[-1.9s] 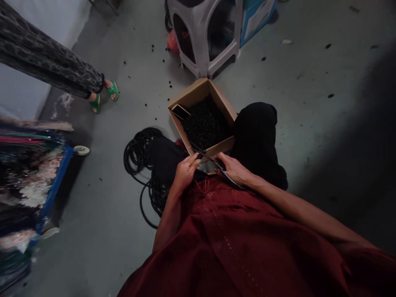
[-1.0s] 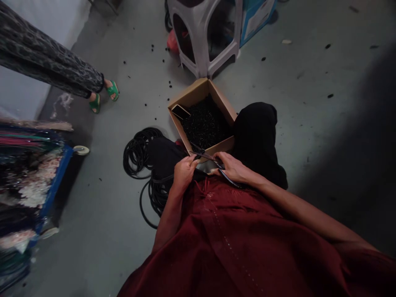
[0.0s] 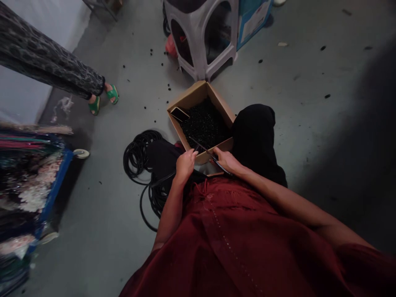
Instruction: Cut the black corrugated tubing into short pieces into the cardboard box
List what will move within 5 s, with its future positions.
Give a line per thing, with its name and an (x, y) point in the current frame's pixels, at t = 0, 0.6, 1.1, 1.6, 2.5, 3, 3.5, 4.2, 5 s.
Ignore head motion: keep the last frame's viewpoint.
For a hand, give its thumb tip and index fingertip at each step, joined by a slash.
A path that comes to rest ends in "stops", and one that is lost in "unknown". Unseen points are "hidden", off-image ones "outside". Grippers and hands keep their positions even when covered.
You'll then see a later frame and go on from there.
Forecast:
left hand: (195, 152)/(197, 153) (189, 153)/(189, 146) (191, 157)/(192, 151) (192, 159)/(195, 155) (196, 161)/(199, 162) (196, 160)/(200, 165) (197, 161)/(200, 166) (196, 159)/(196, 154) (195, 155)/(196, 151)
right hand: (212, 161)/(211, 157) (210, 161)/(210, 156) (211, 171)/(209, 161) (210, 172)/(209, 160) (210, 169)/(210, 162) (213, 168)/(212, 163) (213, 168)/(213, 163) (210, 169)/(211, 160) (210, 163)/(211, 158)

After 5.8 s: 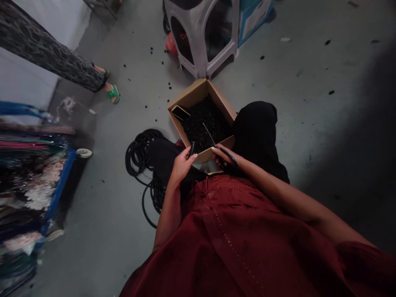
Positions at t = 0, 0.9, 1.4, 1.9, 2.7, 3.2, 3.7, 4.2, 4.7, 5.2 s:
large black-handled scissors: (217, 148) (214, 148) (218, 146) (215, 147) (212, 156) stops
left hand: (196, 155)/(196, 147) (190, 140)/(189, 134) (180, 149)/(181, 142) (187, 151)/(187, 145) (192, 154)/(193, 147) (192, 154)/(194, 148) (192, 157)/(196, 152) (194, 158)/(197, 152) (196, 155)/(199, 162) (197, 154)/(201, 159)
right hand: (211, 148)/(213, 152) (210, 152)/(213, 156) (213, 149)/(214, 152) (212, 153)/(212, 153) (210, 163)/(208, 157) (209, 164)/(207, 158) (207, 166)/(207, 156) (211, 164)/(209, 158) stops

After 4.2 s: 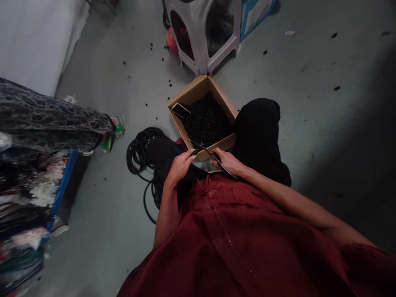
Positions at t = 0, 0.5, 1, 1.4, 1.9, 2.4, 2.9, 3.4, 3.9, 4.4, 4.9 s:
large black-handled scissors: (214, 157) (214, 157) (213, 156) (215, 156) (214, 156) (211, 153) (216, 146) (212, 151) (211, 154) stops
left hand: (194, 157)/(197, 151) (197, 154)/(199, 161) (198, 153)/(201, 157) (195, 155)/(197, 150) (197, 155)/(196, 151) (197, 152)/(197, 150) (196, 150)/(196, 147) stops
right hand: (212, 162)/(210, 157) (214, 162)/(210, 155) (212, 162)/(210, 155) (210, 164)/(210, 154) (210, 162)/(211, 155) (212, 158)/(212, 154) (212, 152)/(214, 151) (209, 159)/(209, 153) (208, 162)/(208, 155) stops

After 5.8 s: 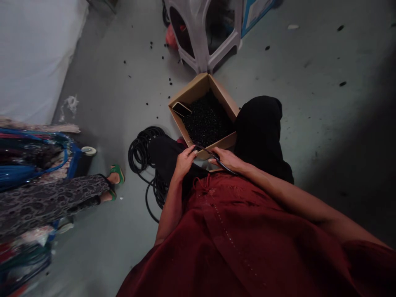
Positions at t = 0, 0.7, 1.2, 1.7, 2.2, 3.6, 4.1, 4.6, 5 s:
large black-handled scissors: (213, 156) (212, 156) (213, 155) (212, 153) (211, 152) hidden (212, 143) (194, 92) (186, 88)
coiled black corrugated tubing: (144, 154) (144, 154) (144, 154) (144, 154) (144, 154) (138, 169) (129, 164) (134, 141) (143, 120)
left hand: (196, 151)/(196, 145) (195, 151)/(197, 149) (196, 154)/(198, 152) (197, 154)/(196, 149) (197, 152)/(196, 151) (180, 145)/(180, 138) (149, 114)/(146, 108) (155, 85)/(155, 79) (169, 88)/(166, 87)

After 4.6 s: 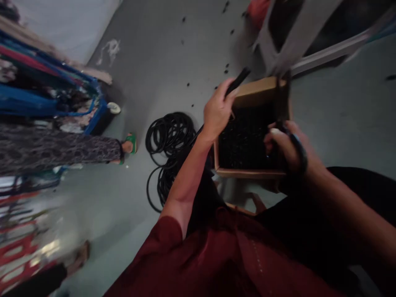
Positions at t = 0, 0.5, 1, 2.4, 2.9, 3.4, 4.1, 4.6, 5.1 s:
large black-handled scissors: (283, 124) (270, 109) (262, 105) hidden hidden (267, 115) (265, 108) stops
coiled black corrugated tubing: (171, 148) (191, 126) (188, 117) (170, 137) (173, 137) (179, 131) (195, 117) (197, 115) (199, 113)
left hand: (234, 91)/(237, 80) (243, 96)/(240, 93) (237, 87)/(237, 79) (246, 88)/(246, 88) (254, 90)/(252, 87) (252, 90)/(255, 87) (249, 91)/(252, 92) unknown
right hand: (271, 132)/(269, 129) (262, 116)/(263, 111) (255, 112)/(257, 107) unknown

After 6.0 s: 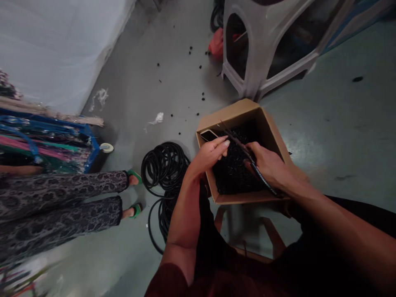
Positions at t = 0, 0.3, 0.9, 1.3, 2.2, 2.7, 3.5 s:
large black-handled scissors: (245, 150) (250, 149) (247, 149) (249, 147) (247, 151) (251, 150) (278, 118)
coiled black corrugated tubing: (166, 175) (167, 176) (170, 175) (174, 170) (173, 170) (174, 169) (184, 170)
left hand: (230, 142)/(235, 147) (233, 140)/(240, 147) (234, 142)/(235, 151) (233, 143)/(235, 138) (230, 145)/(232, 139) (239, 145)/(241, 143) (262, 158)/(258, 153)
right hand: (247, 160)/(243, 153) (253, 159)/(248, 151) (249, 159)/(247, 150) (244, 160)/(250, 152) (248, 158)/(251, 158) (249, 158)/(248, 154) (263, 143)/(264, 131)

